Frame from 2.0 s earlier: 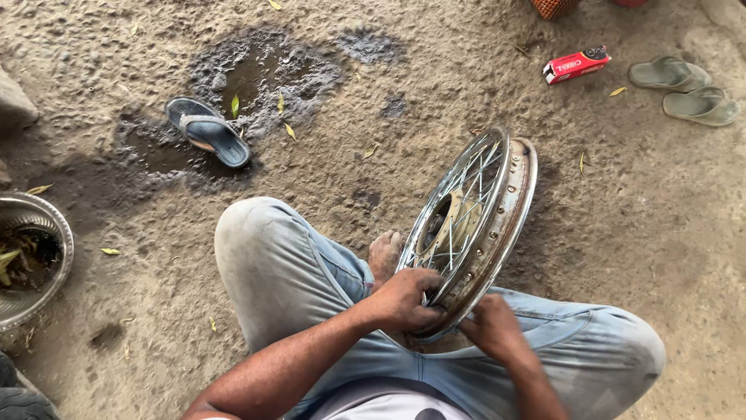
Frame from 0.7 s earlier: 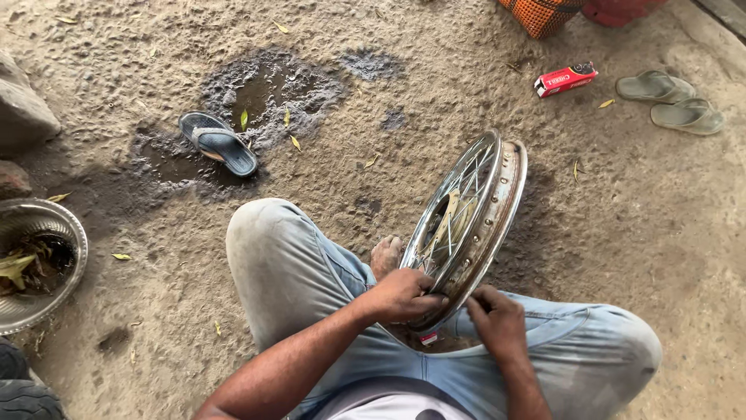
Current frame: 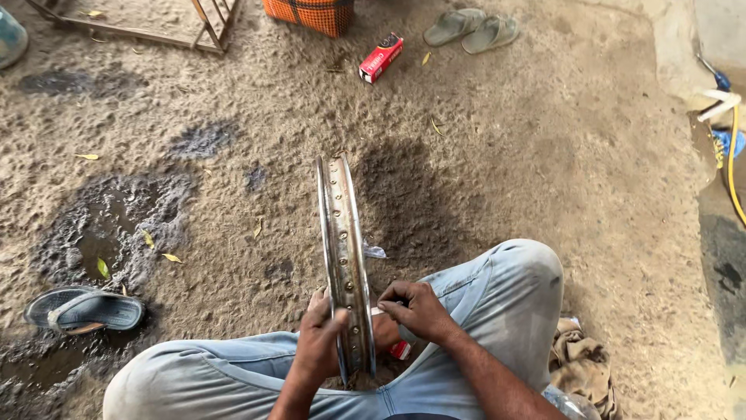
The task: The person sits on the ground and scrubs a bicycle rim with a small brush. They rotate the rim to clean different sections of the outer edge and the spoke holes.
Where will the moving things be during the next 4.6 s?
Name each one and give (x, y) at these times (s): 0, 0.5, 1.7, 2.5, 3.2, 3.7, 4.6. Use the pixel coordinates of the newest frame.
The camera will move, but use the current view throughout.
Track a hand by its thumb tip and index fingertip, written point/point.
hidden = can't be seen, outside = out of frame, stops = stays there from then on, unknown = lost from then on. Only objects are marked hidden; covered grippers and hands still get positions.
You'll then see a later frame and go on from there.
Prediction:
small metal-handled tool: (378, 310) (382, 304) (386, 303) (390, 295) (402, 286) (402, 286) hidden
left hand: (342, 311)/(353, 305) (347, 310)/(355, 297) (349, 306)/(355, 295) (352, 297)/(364, 288) (358, 295)/(357, 289) (365, 295)/(356, 293) (366, 292)/(362, 289)
right hand: (382, 305)/(383, 302) (385, 298)/(386, 293) (385, 297)/(387, 295) (394, 287)/(396, 286) (416, 277)/(423, 267) (405, 279)/(410, 271) (394, 247)/(398, 237)

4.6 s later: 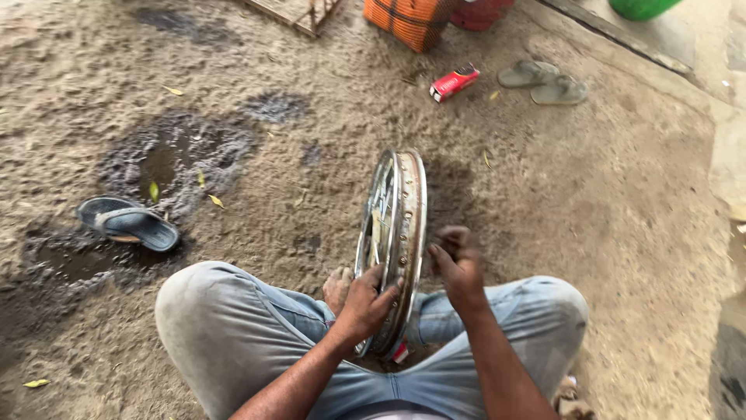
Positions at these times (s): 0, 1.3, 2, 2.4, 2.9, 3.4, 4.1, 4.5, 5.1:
left hand: (400, 280)/(394, 278) (395, 289)/(386, 281) (392, 288)/(385, 282) (397, 292)/(384, 285) (394, 291)/(381, 286) (391, 286)/(388, 278) (391, 285)/(386, 283) (392, 288)/(381, 289) (383, 280)/(379, 283)
right hand: (434, 249)/(440, 241) (413, 253)/(408, 252) (412, 248)/(408, 252) (417, 298)/(419, 309) (412, 308)/(410, 319) (405, 247)/(401, 247) (409, 253)/(410, 256) (417, 267)/(419, 272) (390, 327)/(397, 309)

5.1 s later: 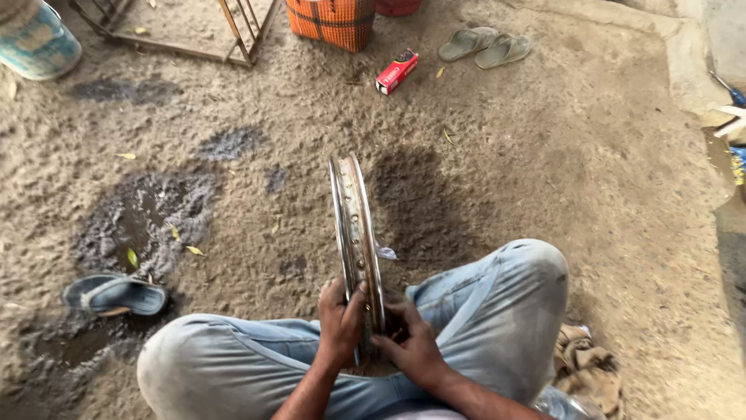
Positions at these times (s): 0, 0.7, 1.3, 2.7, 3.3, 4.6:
left hand: (361, 286)/(360, 290) (373, 287)/(356, 273) (375, 287)/(367, 276) (376, 283)/(376, 274) (386, 280)/(379, 260) (374, 288)/(359, 274)
right hand: (379, 331)/(384, 310) (384, 283)/(380, 286) (402, 288)/(408, 294) (394, 338)/(414, 336) (387, 222)/(395, 240) (405, 279)/(412, 276)

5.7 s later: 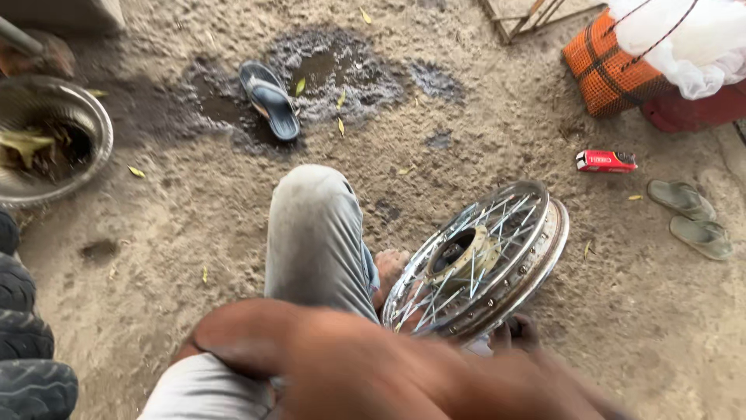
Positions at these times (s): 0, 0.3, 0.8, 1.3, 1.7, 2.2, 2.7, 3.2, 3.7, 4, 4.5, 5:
spoked metal wheel rim: (476, 264) (475, 268) (492, 275) (490, 264) (486, 265) stops
left hand: outside outside (462, 304)/(464, 298) (466, 328)/(467, 289) (465, 325)/(469, 292) (477, 324)/(474, 299) (475, 328)/(475, 304) (466, 327)/(472, 308) (472, 324)/(473, 312) (470, 326)/(466, 297) (457, 329)/(465, 293) (450, 333)/(465, 308)
right hand: (502, 320)/(507, 316) (498, 319)/(503, 317) (492, 333)/(497, 330) (502, 337)/(512, 331) (486, 327)/(497, 322) (523, 318)/(541, 308) (512, 333)/(511, 327) (474, 343)/(474, 335) (472, 342)/(472, 336) (464, 329)/(466, 320) (483, 332)/(487, 323) (479, 341)/(482, 332)

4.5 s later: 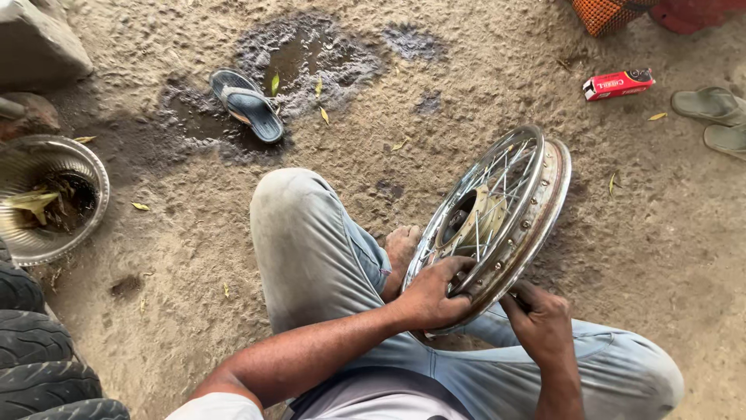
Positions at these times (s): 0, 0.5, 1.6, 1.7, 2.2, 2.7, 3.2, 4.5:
left hand: (470, 299)/(474, 261) (465, 304)/(477, 276) (468, 282)/(467, 274) (466, 279)/(468, 270) (469, 284)/(472, 266) (467, 287)/(463, 275) (465, 282)/(460, 259) (460, 272)/(475, 267)
right hand: (501, 295)/(504, 285) (499, 305)/(501, 295) (479, 291)/(483, 283) (472, 283)/(477, 284) (467, 277)/(465, 271) (487, 290)/(498, 279) (464, 278)/(458, 276) (492, 268)/(490, 281)

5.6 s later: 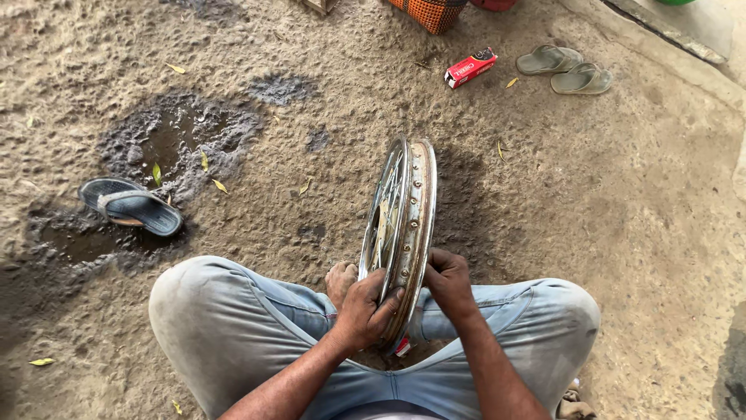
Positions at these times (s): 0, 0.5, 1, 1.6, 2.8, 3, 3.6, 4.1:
right hand: (417, 261)/(414, 270) (429, 257)/(431, 273) (428, 224)/(422, 234) (418, 315)/(411, 330) (427, 244)/(420, 253) (420, 316)/(408, 340) (432, 266)/(424, 276) (427, 239)/(418, 249)

